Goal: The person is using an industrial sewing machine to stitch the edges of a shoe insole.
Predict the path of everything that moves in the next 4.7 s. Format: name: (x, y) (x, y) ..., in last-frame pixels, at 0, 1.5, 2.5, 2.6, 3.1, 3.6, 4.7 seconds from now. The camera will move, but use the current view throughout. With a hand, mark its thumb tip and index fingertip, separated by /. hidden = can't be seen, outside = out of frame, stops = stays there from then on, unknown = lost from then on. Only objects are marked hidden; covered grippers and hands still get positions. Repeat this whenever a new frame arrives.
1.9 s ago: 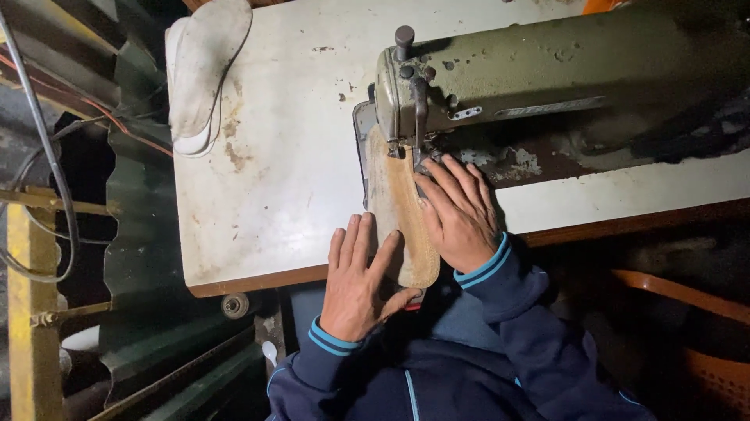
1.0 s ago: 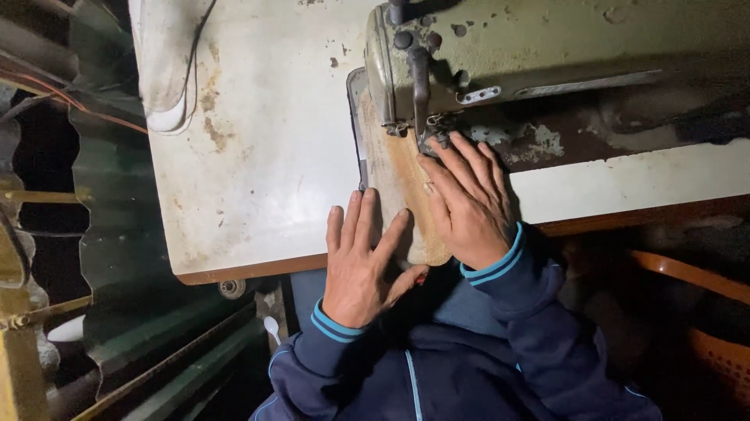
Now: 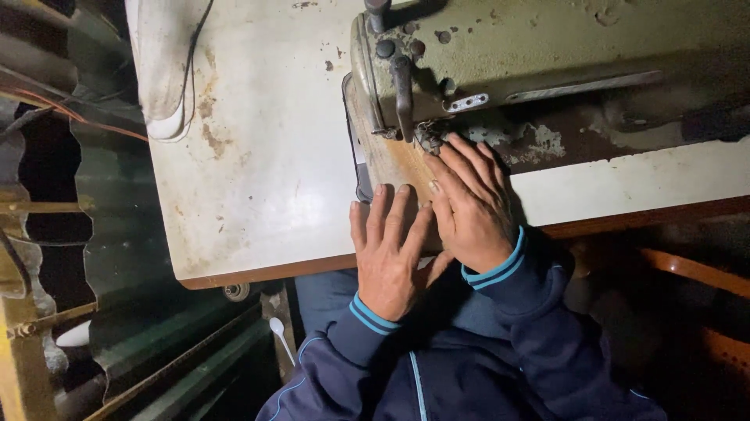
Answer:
tan shoe insole: (400, 164) (399, 159) (397, 159) (398, 159) (399, 159) (396, 161) (386, 13)
left hand: (455, 249)/(432, 205) (425, 234)/(404, 180) (399, 209)/(382, 168) (398, 207)/(380, 165) (393, 192)/(374, 148) (339, 149)/(356, 114) (389, 97)/(363, 28)

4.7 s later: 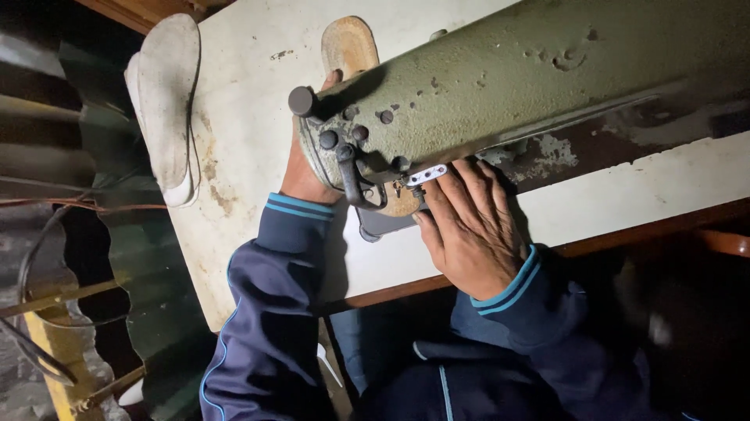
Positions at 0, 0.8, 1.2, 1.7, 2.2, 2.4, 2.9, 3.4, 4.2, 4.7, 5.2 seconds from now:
tan shoe insole: (354, 56) (273, 142) (377, 224) (411, 239) (412, 236) (412, 234) (410, 226) (407, 221) (402, 212) stops
left hand: (373, 138)/(335, 74) (339, 185)/(318, 161) (397, 285)/(373, 254) (457, 326)/(432, 284) (456, 317)/(434, 280) (455, 311)/(433, 278) (445, 301)/(428, 271) (430, 293)/(411, 263) (427, 286)/(389, 246) (419, 271)/(385, 239) (415, 262)/(383, 230)
right hand: (418, 216)/(428, 184) (426, 212)/(427, 179) (431, 212)/(427, 180) (443, 212)/(428, 189) (443, 210)/(428, 188) (442, 209)/(428, 189) (443, 208)/(429, 188) (443, 210)/(429, 188) (435, 215)/(425, 195) stops

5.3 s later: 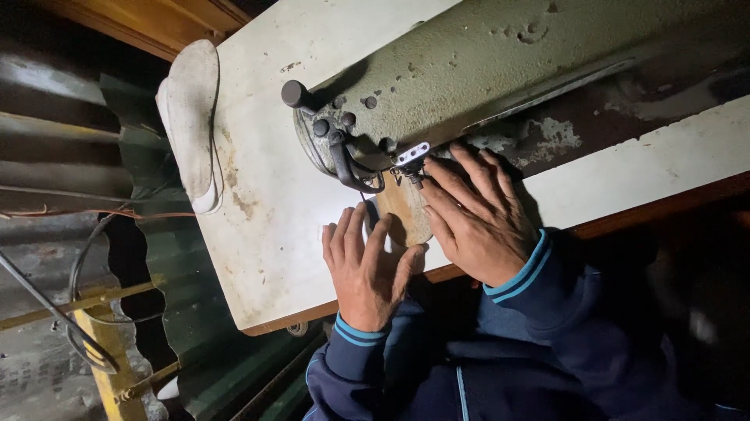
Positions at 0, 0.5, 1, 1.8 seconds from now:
left hand: (420, 250)/(388, 219) (418, 239)/(386, 211) (416, 231)/(372, 196) (403, 223)/(377, 156)

